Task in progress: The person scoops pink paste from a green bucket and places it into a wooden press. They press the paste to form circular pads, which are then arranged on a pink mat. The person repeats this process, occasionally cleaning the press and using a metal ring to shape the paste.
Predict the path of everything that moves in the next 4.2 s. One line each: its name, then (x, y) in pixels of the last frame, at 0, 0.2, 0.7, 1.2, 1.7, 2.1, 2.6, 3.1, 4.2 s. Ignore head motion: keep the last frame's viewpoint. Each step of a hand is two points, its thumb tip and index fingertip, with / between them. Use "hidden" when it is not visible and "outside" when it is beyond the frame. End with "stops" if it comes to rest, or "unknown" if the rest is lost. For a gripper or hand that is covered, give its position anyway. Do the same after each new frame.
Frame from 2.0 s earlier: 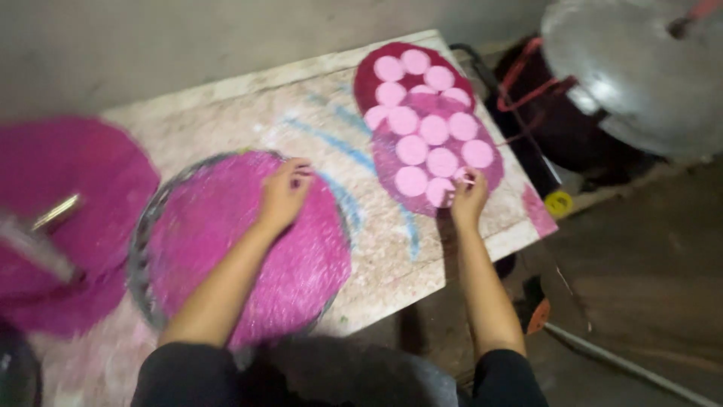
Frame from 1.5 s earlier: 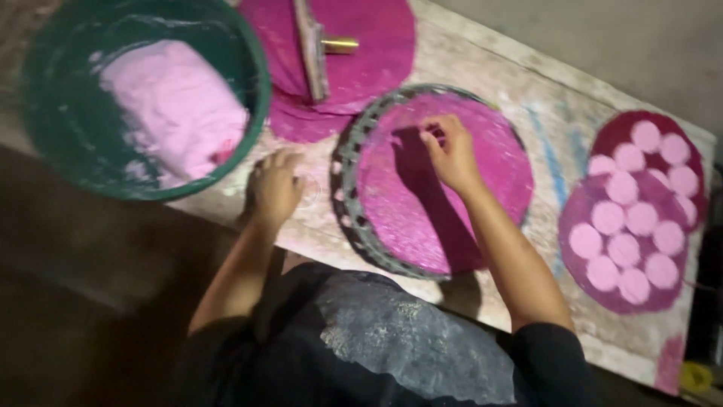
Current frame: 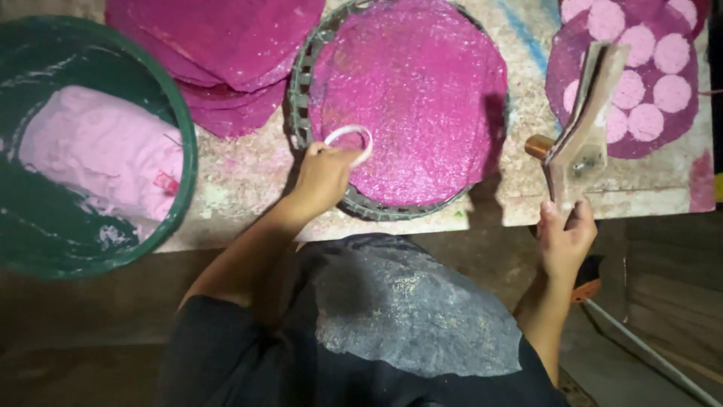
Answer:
wooden press with brass nozzle: (577, 149) (588, 144) (604, 142) (640, 173) (629, 166) (619, 167) (536, 111) (274, 299) outside
thin white shaping ring: (347, 147) (349, 158) (381, 145) (363, 85) (344, 23) (315, 30) (369, 146) hidden (265, 168)
glossy round pink mat: (407, 102) (407, 102) (411, 102) (471, 67) (413, 112) (409, 100) stops
left hand: (349, 168)/(368, 149) (346, 189)/(377, 153) (394, 159)/(391, 147) outside (356, 12)/(351, 5) outside (382, 172)/(392, 118) (285, 291)/(298, 268) (18, 198)/(26, 190)
right hand: (547, 202)/(555, 204) (556, 197)/(562, 190) (563, 189)/(570, 186) (588, 212)/(595, 206) (582, 206)/(589, 212) (575, 211)/(580, 219) (532, 164)/(519, 168) (307, 280)/(274, 216) (156, 186)/(130, 162)

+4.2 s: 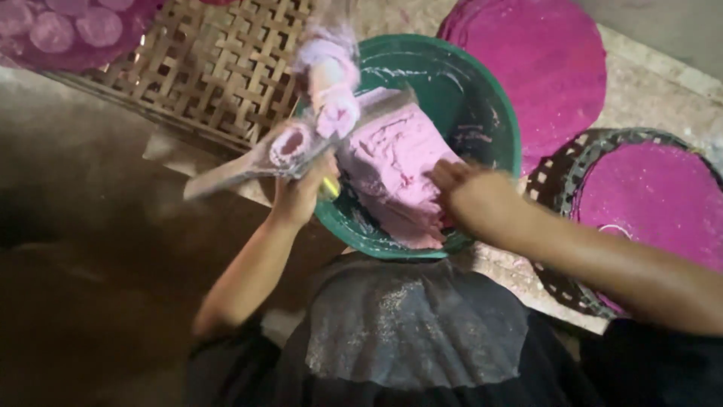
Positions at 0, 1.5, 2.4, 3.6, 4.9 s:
wooden press with brass nozzle: (297, 142) (306, 129) (373, 153) (361, 150) (326, 117)
wooden-handled paste spatula: hidden hidden (408, 158) (403, 168) (402, 138)
left hand: (327, 160)/(331, 156) (328, 141)/(307, 115) (386, 163)/(385, 125) (379, 158)/(370, 114) (356, 121)/(324, 82)
right hand: (446, 204)/(433, 174) (381, 177)/(383, 171) (453, 162)/(447, 160) (446, 179)/(443, 166) (419, 158)/(410, 127)

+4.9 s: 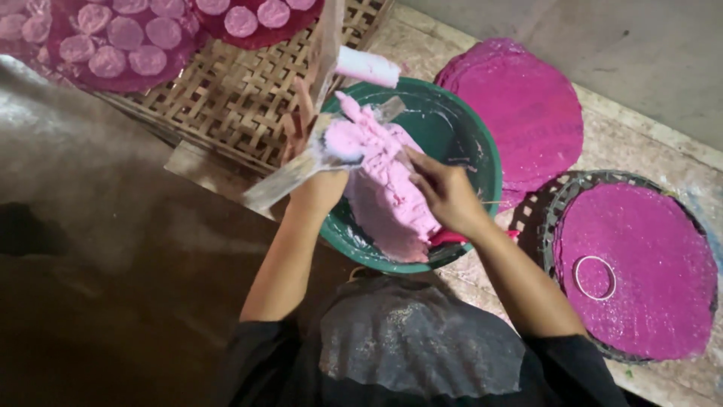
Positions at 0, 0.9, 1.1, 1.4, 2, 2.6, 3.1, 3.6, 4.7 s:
wooden press with brass nozzle: (330, 138) (536, 245) (605, 289) (716, 328) outside (653, 273) (668, 267) (653, 276) outside
wooden-handled paste spatula: (395, 161) (374, 217) (370, 228) stops
left hand: (356, 144)/(330, 108) (473, 275)/(492, 232) (538, 286)/(559, 254) (608, 319)/(616, 299) (629, 213)/(668, 212) (547, 192)/(558, 197) (566, 179)/(580, 192) (557, 190)/(570, 199) (560, 310)/(582, 249)
right hand: (409, 178)/(402, 151) (692, 221)/(616, 146) (695, 328)/outside outside outside/(655, 332) (663, 297)/(632, 333) (675, 294)/(649, 313) (664, 297)/(647, 341) outside/(714, 314)

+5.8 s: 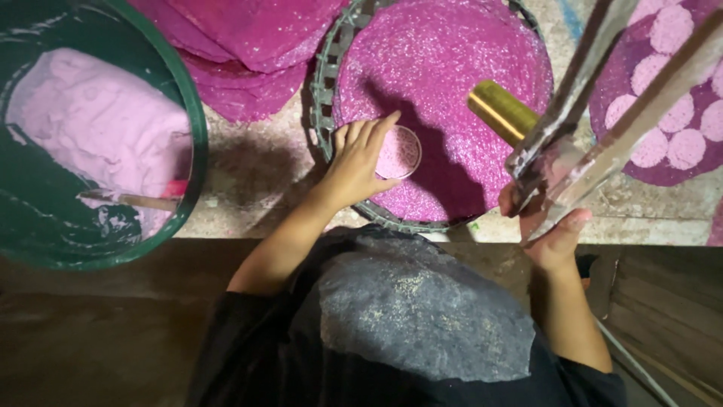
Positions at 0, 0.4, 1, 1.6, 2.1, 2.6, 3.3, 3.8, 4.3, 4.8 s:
wooden press with brass nozzle: (561, 164) (560, 164) (554, 155) (565, 25) (542, 16) stops
thin white shaping ring: (395, 153) (395, 154) (381, 97) (378, 94) (369, 97) (536, 2) (429, 109) (428, 112) (424, 100) (416, 106)
glossy round pink mat: (444, 110) (444, 110) (444, 110) (444, 110) (432, 104) outside outside stops
round dark lattice basket tray: (432, 113) (432, 113) (432, 113) (432, 113) (420, 103) outside outside stops
left hand: (400, 184)/(394, 114) (400, 184)/(398, 118) (381, 108)/(380, 70) (338, 116)/(307, 90) (341, 138)/(344, 126) (250, 63)/(254, 51) (417, 122)/(431, 110) (429, 121)/(429, 112) (421, 95)/(427, 100) (414, 102)/(412, 108)
right hand: (589, 224)/(547, 162) (595, 218)/(535, 161) (590, 208)/(528, 161) (548, 58)/(591, 54) (409, 94)/(408, 81) (528, 60)/(525, 52) (427, 125)/(428, 121) (439, 115)/(426, 100) (434, 93)/(428, 77) (438, 103)/(431, 88)

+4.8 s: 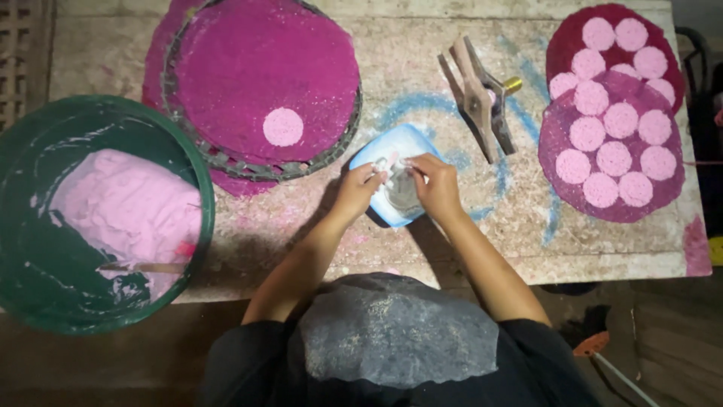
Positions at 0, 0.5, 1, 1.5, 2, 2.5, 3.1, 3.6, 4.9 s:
thin white shaping ring: (393, 172) (398, 171) (395, 173) (388, 153) (389, 162) (397, 158) (386, 154) (400, 177) (368, 169)
glossy round pink mat: (268, 79) (268, 79) (268, 79) (268, 79) (268, 79) (268, 79) (268, 79) (268, 79) (419, 170)
round dark lattice basket tray: (261, 87) (261, 87) (261, 87) (261, 87) (261, 87) (261, 87) (261, 87) (261, 91) (408, 174)
left hand: (390, 169)/(390, 174) (397, 176)/(402, 173) (396, 165)/(399, 156) (387, 164)/(390, 165) (396, 156)/(398, 155) (390, 150)/(397, 144) (400, 149)/(405, 152) (264, 166)/(245, 168) (343, 228)/(344, 215)
right hand: (409, 167)/(401, 156) (400, 160)/(395, 164) (390, 156)/(388, 169) (398, 180)/(388, 167) (400, 175)/(398, 172) (404, 172)/(401, 167) (404, 171)/(401, 168) (422, 179)/(419, 175) (391, 198)/(382, 184)

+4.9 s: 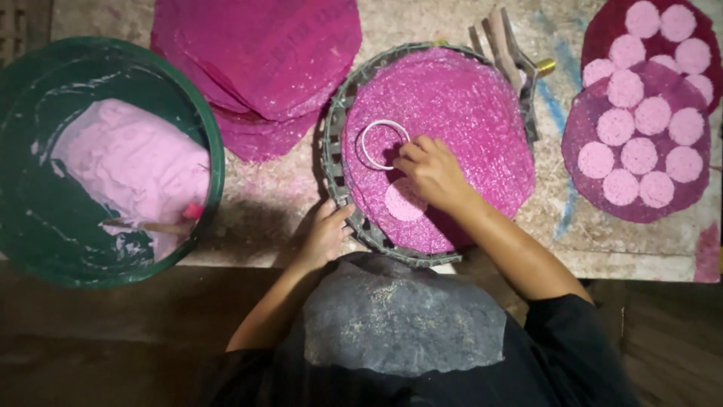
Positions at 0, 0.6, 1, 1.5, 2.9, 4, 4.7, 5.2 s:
wooden press with brass nozzle: (514, 75) (514, 75) (520, 73) (577, 89) (397, 148) (391, 131) (462, 130) (528, 160)
thin white shaping ring: (385, 145) (369, 162) (369, 162) (376, 172) stops
left hand: (352, 204)/(353, 190) (355, 183)/(353, 172) (366, 200)/(333, 149) (377, 204)/(370, 142) (309, 94)/(332, 110) (303, 67)/(336, 71) (357, 196)/(366, 168) (378, 201)/(370, 133)
right hand: (404, 177)/(397, 162) (529, 95)/(545, 81) (544, 91)/(542, 79) (603, 139)/(556, 124) (435, 153)/(450, 168) (438, 136)/(448, 156) (490, 159)/(465, 182) (533, 194)/(505, 195)

